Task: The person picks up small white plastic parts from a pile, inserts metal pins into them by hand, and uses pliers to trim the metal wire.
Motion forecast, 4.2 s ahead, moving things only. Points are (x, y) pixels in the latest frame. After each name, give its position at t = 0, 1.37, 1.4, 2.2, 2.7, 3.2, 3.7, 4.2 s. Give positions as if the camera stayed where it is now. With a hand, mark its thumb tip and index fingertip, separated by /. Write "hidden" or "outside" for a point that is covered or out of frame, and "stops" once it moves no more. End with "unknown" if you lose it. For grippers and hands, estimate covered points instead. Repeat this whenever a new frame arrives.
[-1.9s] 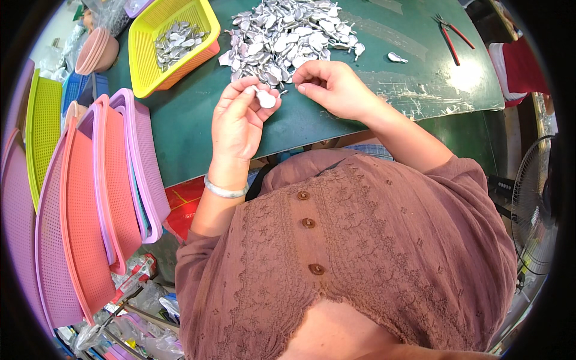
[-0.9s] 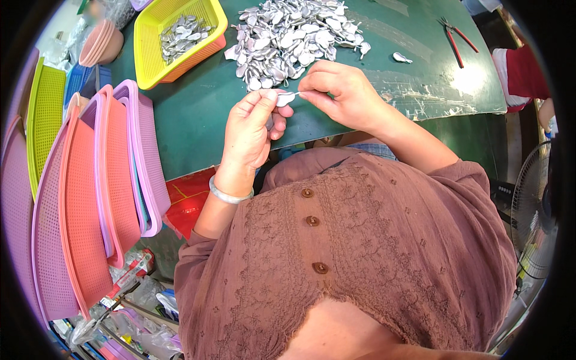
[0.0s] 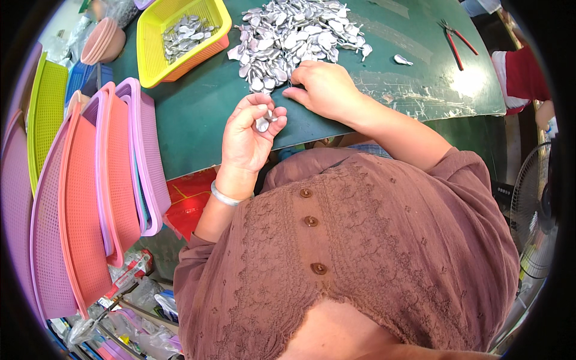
small white plastic part: hidden hidden hidden (300, 84) (299, 96) (277, 110) hidden hidden
small white plastic part: hidden hidden hidden hidden hidden hidden (289, 73) (293, 96)
handful of white plastic parts: (265, 121) (275, 121) (274, 121) (274, 122) (279, 123) (272, 120) (270, 122) (278, 123)
left hand: (261, 108)/(264, 98) (271, 96)/(282, 86) (270, 97)/(280, 87) (273, 92)/(282, 87) (280, 93)/(289, 86) (265, 98)/(275, 97) (268, 92)/(277, 92) (281, 96)/(288, 87)
right hand: (292, 92)/(299, 84) (311, 99)/(307, 84) (311, 96)/(307, 81) (307, 84)/(306, 84) (312, 93)/(305, 89) (301, 83)/(301, 74) (309, 76)/(310, 74) (313, 100)/(312, 92)

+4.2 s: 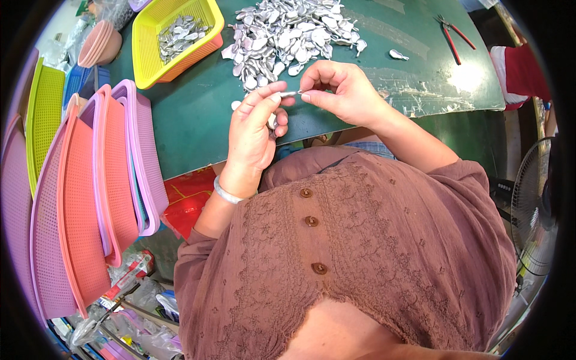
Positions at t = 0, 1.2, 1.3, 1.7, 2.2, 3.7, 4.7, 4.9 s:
small white plastic part: hidden hidden hidden hidden hidden (302, 96) (289, 100) (279, 107)
left hand: (275, 94)/(282, 85) (275, 99)/(274, 93) (274, 98)/(275, 93) (279, 91)/(288, 88) (279, 95)/(284, 87) (280, 90)/(286, 89) (263, 88)/(277, 88) (261, 87)/(272, 91)
right hand: (307, 97)/(305, 90) (310, 67)/(311, 59) (310, 68)/(312, 62) (313, 83)/(309, 84) (315, 82)/(308, 87) (312, 85)/(300, 91) (319, 74)/(312, 64) (314, 74)/(309, 66)

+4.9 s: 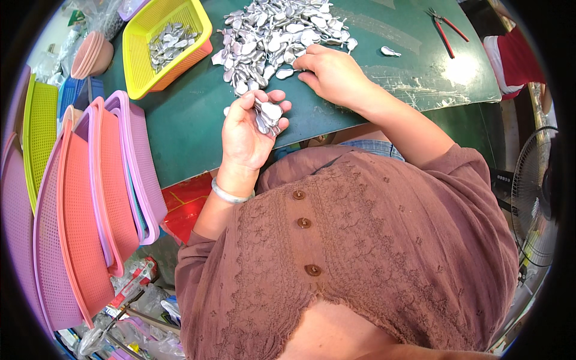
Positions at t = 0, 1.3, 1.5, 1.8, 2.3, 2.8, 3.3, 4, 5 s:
small white plastic part: (284, 74) (284, 94) (277, 104) (273, 107) hidden hidden hidden hidden hidden
small white plastic part: hidden (289, 67) (289, 67) (289, 65) (291, 92) (290, 91) (256, 92) hidden hidden
handful of white plastic parts: (267, 118) (271, 124) (267, 125) (266, 125) (270, 124) (272, 122) (248, 113) (180, 35) (178, 41)
left hand: (252, 92)/(263, 95) (269, 97)/(275, 87) (267, 99)/(271, 88) (264, 103)/(265, 97) (269, 91)/(273, 87) (268, 92)/(275, 84) (231, 86)/(244, 81) (177, 37)/(175, 31) (265, 71)/(273, 66)
right hand: (305, 75)/(300, 68) (303, 96)/(297, 81) (305, 79)/(299, 65) (291, 73)/(297, 59) (296, 90)/(299, 93) (297, 101)/(293, 83) (302, 94)/(293, 76) (292, 53)/(289, 46) (302, 64)/(300, 71)

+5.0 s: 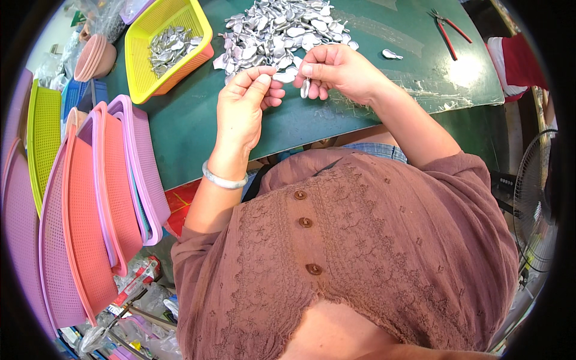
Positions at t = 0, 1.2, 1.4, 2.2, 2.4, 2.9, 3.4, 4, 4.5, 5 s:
small white plastic part: (305, 87) (296, 86) (292, 87) hidden hidden hidden hidden hidden hidden hidden
small white plastic part: hidden (294, 71) (294, 71) (289, 84) (292, 91) (287, 101) hidden hidden hidden hidden
small white plastic part: hidden (299, 62) (299, 62) (299, 62) (299, 62) (299, 62) (306, 69) (296, 93) (298, 101) hidden
left hand: (266, 76)/(273, 71) (284, 92)/(286, 82) (284, 93)/(284, 77) (272, 90)/(280, 93) (281, 90)/(288, 89) (278, 95)/(286, 84) (274, 93)/(284, 89) (277, 89)/(286, 88) (274, 91)/(287, 87) (271, 89)/(284, 91)
right hand: (303, 69)/(301, 76) (317, 83)/(311, 82) (315, 92)/(309, 83) (311, 86)/(314, 81) (312, 95)/(313, 89) (311, 92)/(306, 70) (311, 76)/(317, 69) (312, 99)/(303, 82) (326, 69)/(325, 60) (320, 61)/(323, 60)

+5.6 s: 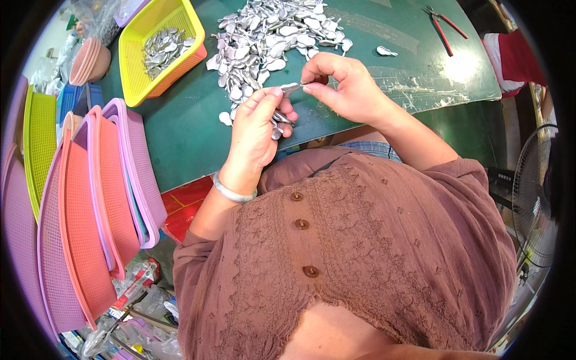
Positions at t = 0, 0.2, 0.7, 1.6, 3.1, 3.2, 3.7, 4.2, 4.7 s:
small white plastic part: (290, 86) (288, 90) (276, 100) hidden hidden hidden hidden hidden hidden
small white plastic part: hidden hidden hidden hidden (280, 65) (280, 66) (285, 95) stops
left hand: (276, 90)/(288, 91) (277, 93)/(286, 83) (267, 93)/(278, 88) (263, 87)/(274, 89) (264, 96)/(269, 90) (264, 95)/(269, 90) (269, 85)/(276, 80) (272, 92)/(279, 78) (274, 95)/(280, 81)
right hand: (310, 88)/(309, 80) (310, 91)/(304, 75) (308, 59)/(304, 47) (299, 63)/(296, 56) (289, 65)/(287, 59) (289, 65)/(288, 60) (295, 93)/(293, 96) (290, 99)/(292, 92) (293, 98)/(293, 89)

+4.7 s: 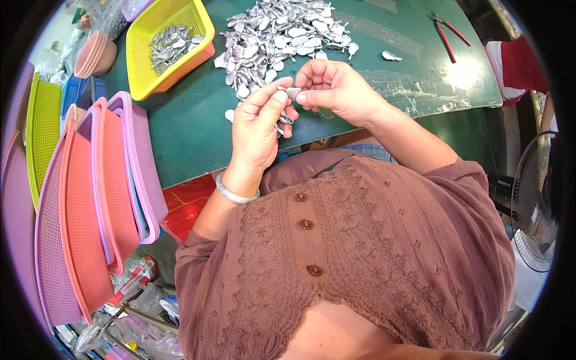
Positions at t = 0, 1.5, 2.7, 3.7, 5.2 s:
small white plastic part: (293, 94) (273, 98) hidden hidden hidden
handful of white plastic parts: (283, 122) (266, 113) (172, 42) hidden hidden
left hand: (281, 94)/(288, 81) (252, 86)/(270, 87) (264, 70)/(262, 65) (271, 80)/(291, 75) (273, 76)/(278, 74)
right hand: (300, 98)/(300, 89) (302, 110)/(303, 101) (316, 99)/(313, 90) (315, 80)/(307, 68) (290, 77)/(289, 84)

